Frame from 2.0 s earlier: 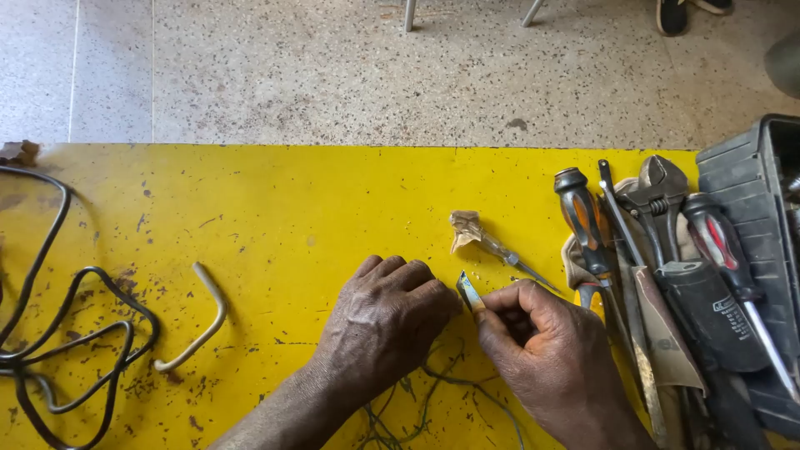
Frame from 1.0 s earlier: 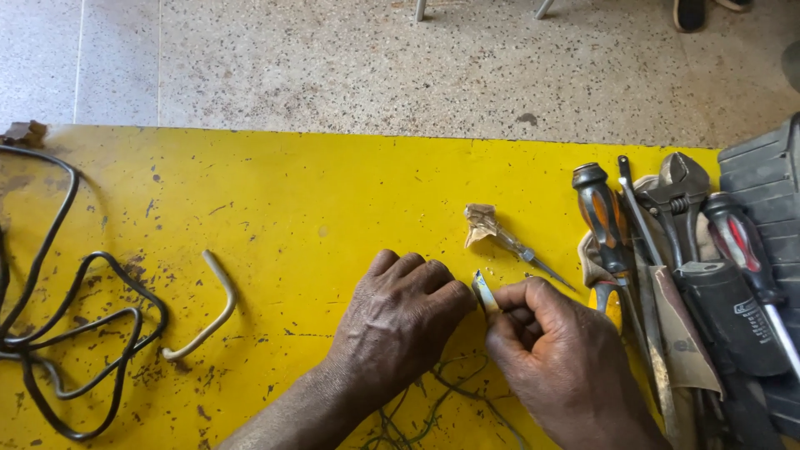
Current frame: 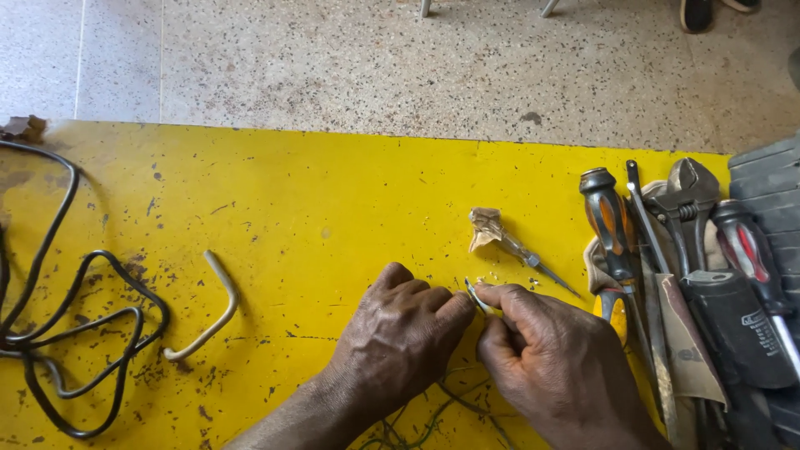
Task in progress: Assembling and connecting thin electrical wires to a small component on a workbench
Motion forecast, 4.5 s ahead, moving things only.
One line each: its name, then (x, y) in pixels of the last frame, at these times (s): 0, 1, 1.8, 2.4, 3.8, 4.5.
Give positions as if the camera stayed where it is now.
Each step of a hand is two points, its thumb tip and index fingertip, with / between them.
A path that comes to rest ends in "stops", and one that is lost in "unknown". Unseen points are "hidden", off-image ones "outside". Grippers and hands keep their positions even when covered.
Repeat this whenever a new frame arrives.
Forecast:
small metal cutter blade: (476, 297) (473, 296) (476, 298) (471, 294) (529, 294) (533, 297)
bundle of thin colored wires with white connector: (435, 405) (449, 395) stops
left hand: (451, 315)/(454, 321) (447, 316)/(454, 326) (438, 313)/(464, 311) (433, 308)/(466, 303) (478, 303)/(471, 304) (491, 308)/(489, 312)
right hand: (499, 325)/(477, 289) (497, 317)/(467, 296) (485, 319)/(475, 291) (485, 322)/(478, 289) (525, 306)/(501, 303) (506, 295)/(489, 306)

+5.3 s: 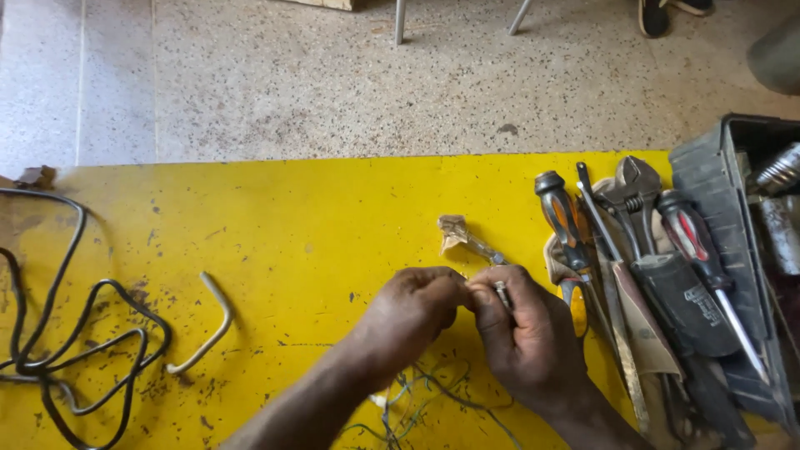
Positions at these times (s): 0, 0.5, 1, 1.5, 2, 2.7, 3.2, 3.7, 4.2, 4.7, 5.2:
small metal cutter blade: (502, 295) (536, 283) (514, 298) (525, 291) (523, 292) (503, 297) (502, 293) (504, 305) (508, 305) (517, 301) (519, 308)
bundle of thin colored wires with white connector: (422, 390) (431, 384) (435, 383) (441, 382) (433, 386) (439, 395) (433, 389) (430, 391) (433, 385) (442, 381) (430, 374)
left hand: (464, 290)/(463, 313) (458, 270)/(461, 288) (463, 273)/(456, 283) (471, 278)/(463, 269) (455, 283)/(449, 274) (445, 296)/(452, 292) (450, 293)/(464, 298) (469, 297)/(469, 278) (460, 276)/(442, 293) (459, 272)/(441, 291) (456, 268)/(434, 294)
right hand: (481, 293)/(471, 289) (500, 277)/(497, 279) (463, 293)/(474, 298) (486, 281)/(470, 277) (471, 287)/(471, 264) (471, 296)/(470, 255) (487, 292)/(481, 277) (479, 302)/(480, 292) (478, 304)/(470, 307) (469, 296)/(465, 298) (469, 307)/(465, 301)

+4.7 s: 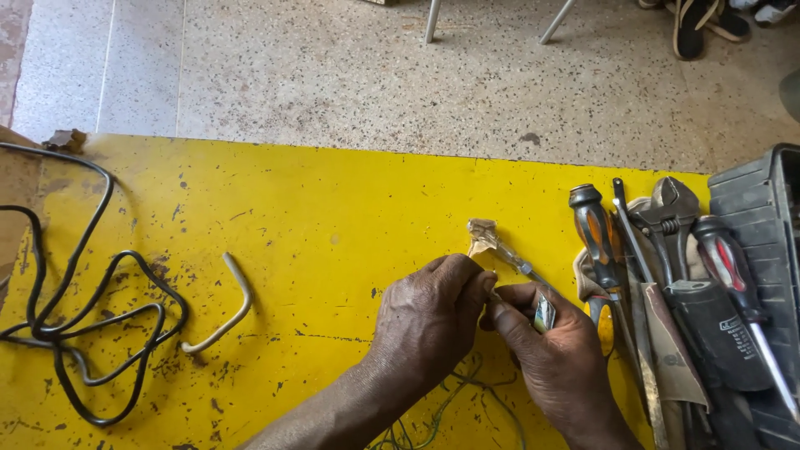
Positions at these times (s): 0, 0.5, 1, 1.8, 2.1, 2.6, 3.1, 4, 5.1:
small metal cutter blade: (544, 314) (546, 321) (549, 317) (560, 306) (558, 308) (553, 310) (541, 308) (536, 305) (534, 292)
bundle of thin colored wires with white connector: (460, 387) (448, 380) (443, 380) (449, 392) (456, 392) (457, 393) (450, 393) (441, 388) (449, 385)
left hand: (488, 279)/(466, 296) (485, 274)/(459, 298) (481, 268)/(459, 299) (486, 294)/(489, 295) (488, 295)/(489, 262) (482, 290)/(476, 290) (480, 284)/(472, 283) (472, 270)/(469, 289) (486, 288)/(476, 286)
right hand: (494, 303)/(488, 305) (494, 315)/(489, 309) (499, 309)/(492, 304) (508, 298)/(513, 294) (513, 294)/(508, 279) (503, 296)/(501, 279) (493, 295)/(494, 278) (497, 298)/(489, 296) (505, 300)/(496, 295)

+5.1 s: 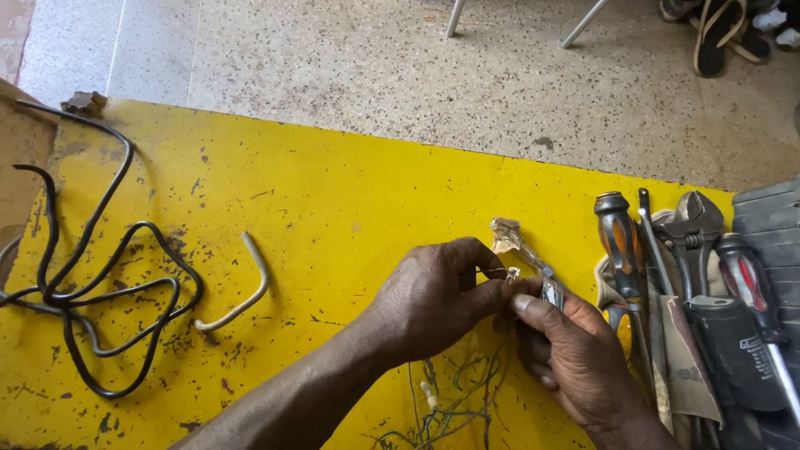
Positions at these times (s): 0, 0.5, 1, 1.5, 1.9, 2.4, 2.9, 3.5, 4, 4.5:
small metal cutter blade: (552, 295) (557, 296) (545, 295) hidden hidden hidden hidden hidden hidden (570, 308)
bundle of thin colored wires with white connector: (462, 381) (461, 379) (461, 385) (466, 389) (459, 386) (466, 387) (464, 386) (464, 378) (457, 369) (503, 366)
left hand: (511, 287)/(498, 285) (502, 289)/(493, 293) (485, 288)/(477, 296) (494, 279)/(462, 308) (481, 265)/(451, 292) (493, 263)/(470, 292) (493, 262)/(467, 291) (512, 265)/(450, 280) (466, 199)/(434, 237) (494, 214)/(453, 246)
right hand: (522, 301)/(513, 295) (523, 296)/(512, 292) (538, 299)/(522, 316) (542, 281)/(536, 318) (526, 277)/(545, 315) (546, 268)/(551, 305) (543, 272)/(548, 311) (544, 265)/(538, 308) (497, 286)/(511, 325) (614, 255)/(559, 277)

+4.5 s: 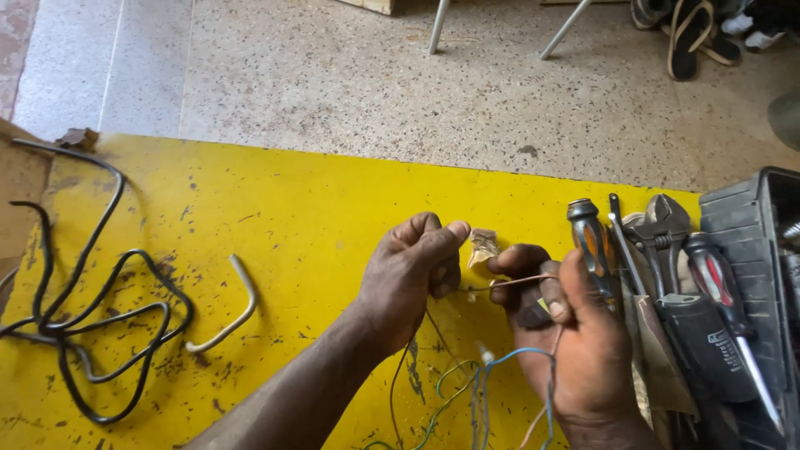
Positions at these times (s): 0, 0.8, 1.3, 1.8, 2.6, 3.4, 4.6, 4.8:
small metal cutter blade: (535, 310) hidden hidden hidden hidden (549, 279) (550, 294) (554, 291)
bundle of thin colored wires with white connector: (475, 369) hidden hidden (444, 351) (458, 360) (447, 356) (454, 368) (453, 366)

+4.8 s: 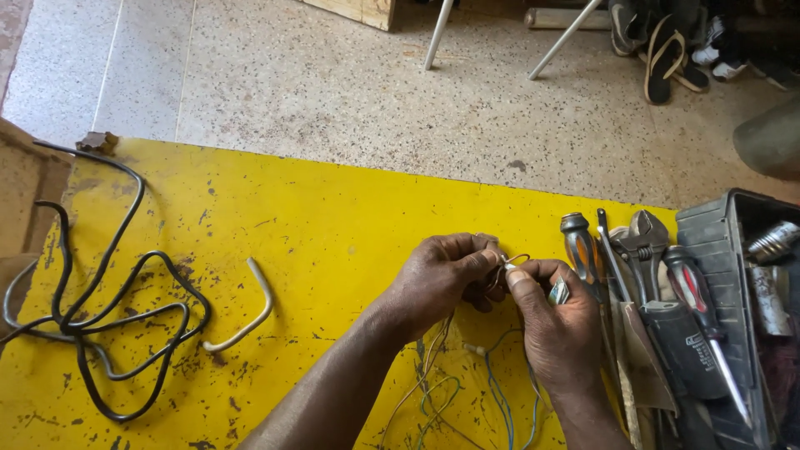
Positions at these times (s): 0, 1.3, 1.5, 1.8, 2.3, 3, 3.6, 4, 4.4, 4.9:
small metal cutter blade: (559, 292) (525, 274) (524, 270) (509, 277) (498, 273) (496, 273) (494, 274) stops
bundle of thin colored wires with white connector: (465, 363) (478, 375) (476, 376) (475, 377) (470, 377) (469, 382) stops
left hand: (498, 254)/(501, 273) (488, 279)/(485, 281) (486, 274)/(484, 281) (480, 277)/(482, 276) (479, 275)/(472, 292) (479, 274)/(468, 290) (476, 275)/(463, 293) (476, 276)/(467, 293) (471, 283)/(464, 295) (473, 283)/(465, 291)
right hand: (517, 275)/(516, 282) (549, 288)/(505, 259) (536, 287)/(522, 259) (509, 290)/(509, 280) (501, 290)/(505, 278) (501, 291)/(502, 278) (502, 291)/(499, 276) (499, 290)/(497, 276) (500, 291)/(497, 280) (493, 290)/(492, 274)

